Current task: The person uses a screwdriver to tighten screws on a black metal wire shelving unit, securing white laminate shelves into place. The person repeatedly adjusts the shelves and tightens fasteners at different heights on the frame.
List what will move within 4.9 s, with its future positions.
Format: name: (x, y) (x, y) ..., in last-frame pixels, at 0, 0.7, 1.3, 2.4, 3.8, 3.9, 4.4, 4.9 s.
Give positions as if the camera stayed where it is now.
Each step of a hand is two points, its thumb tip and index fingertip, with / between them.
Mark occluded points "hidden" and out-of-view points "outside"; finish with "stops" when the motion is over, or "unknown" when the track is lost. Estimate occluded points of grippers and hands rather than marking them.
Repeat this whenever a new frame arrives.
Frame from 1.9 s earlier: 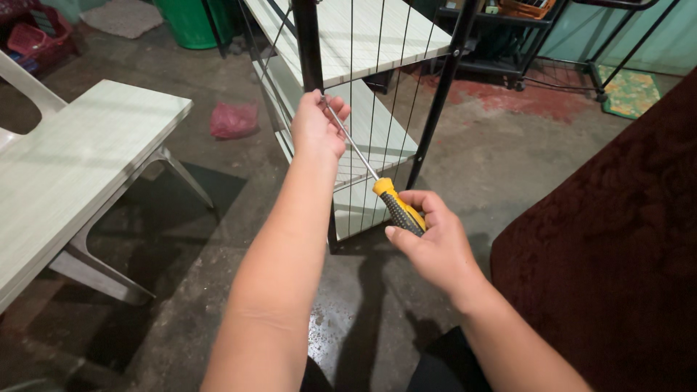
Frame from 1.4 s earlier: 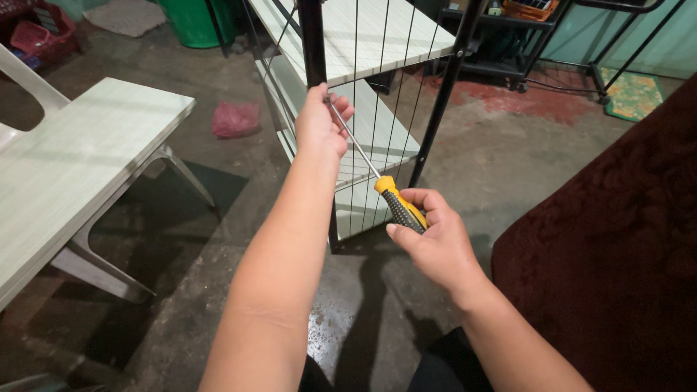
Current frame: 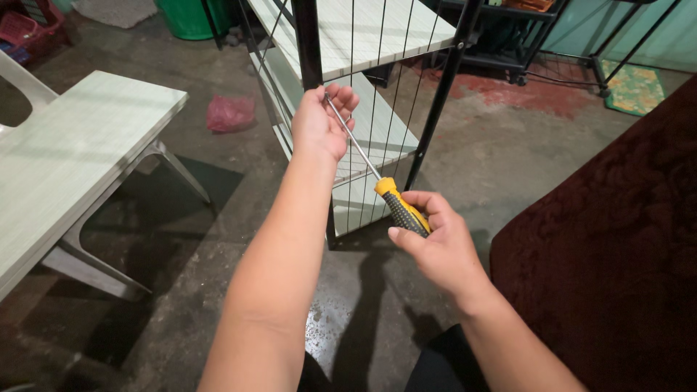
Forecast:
yellow and black screwdriver: (387, 187) (393, 197) (399, 200) (391, 174) (568, 108) (524, 108) outside outside
small metal screw: (326, 95) (322, 92) hidden (308, 109) hidden hidden outside hidden
left hand: (321, 89)/(335, 89) (324, 98)/(336, 97) (315, 121)/(320, 123) (295, 107)/(307, 109) (321, 125)/(328, 132) (301, 126)/(306, 130) outside outside
right hand: (392, 231)/(401, 199) (401, 240)/(407, 208) (410, 241)/(414, 212) (420, 224)/(416, 194) outside/(600, 144) outside/(568, 137) outside outside

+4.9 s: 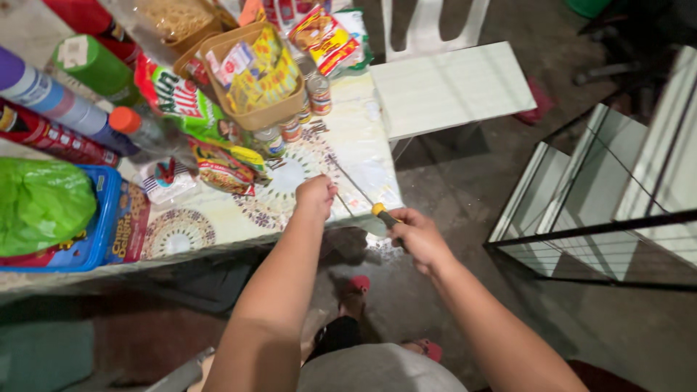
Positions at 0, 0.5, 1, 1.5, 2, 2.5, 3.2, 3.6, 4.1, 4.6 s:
yellow and black screwdriver: (378, 209) (338, 208) (332, 209) (370, 203) (496, 231) (598, 298) outside outside outside outside
black metal rack with white shelves: (643, 191) (643, 191) (643, 191) (643, 191) (643, 191) (643, 191) (643, 191) (643, 191) (654, 174) (656, 174)
left hand: (329, 179)/(329, 176) (285, 187)/(279, 184) (291, 189)/(285, 180) (330, 170)/(326, 164) (447, 179)/(447, 169) (569, 236)/(573, 229) (645, 278)/(646, 271) (652, 244)/(651, 241) (662, 214)/(644, 209) (667, 202)/(642, 191)
right hand: (391, 232)/(387, 218) (350, 223)/(347, 214) (342, 223)/(340, 216) (380, 224)/(378, 212) (493, 256)/(496, 244) (592, 319)/(589, 309) outside/(679, 367) outside outside outside

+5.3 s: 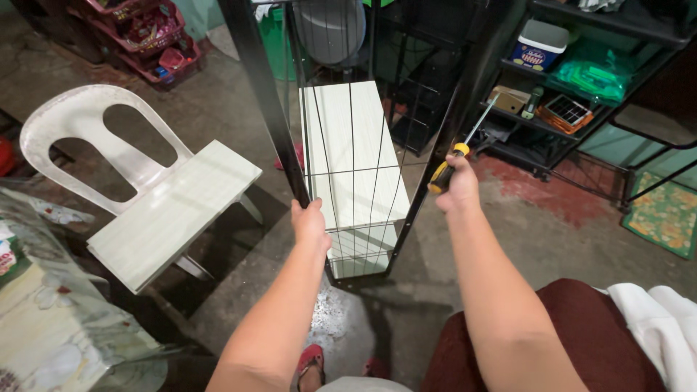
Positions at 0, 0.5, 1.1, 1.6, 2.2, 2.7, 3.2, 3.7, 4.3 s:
yellow and black screwdriver: (461, 150) (467, 155) (456, 177) (413, 188) (357, 199) (349, 191) (373, 210) (413, 195) (449, 168)
black metal rack with white shelves: (353, 166) (356, 165) (356, 168) (339, 168) (340, 165) (333, 159) (342, 170) (356, 173) (365, 171)
left hand: (319, 199)/(297, 196) (321, 202)/(294, 198) (304, 199)/(280, 191) (273, 186)/(253, 176) (255, 165)/(240, 150) (268, 183)/(251, 160) (304, 225)/(287, 194) (336, 216)/(289, 205) (325, 216)/(290, 206)
right hand: (449, 157)/(444, 153) (452, 162)/(452, 158) (442, 184)/(438, 182) (397, 196)/(399, 193) (342, 212)/(343, 205) (336, 203)/(337, 196) (364, 218)/(361, 218) (402, 199)/(399, 199) (434, 173)/(433, 173)

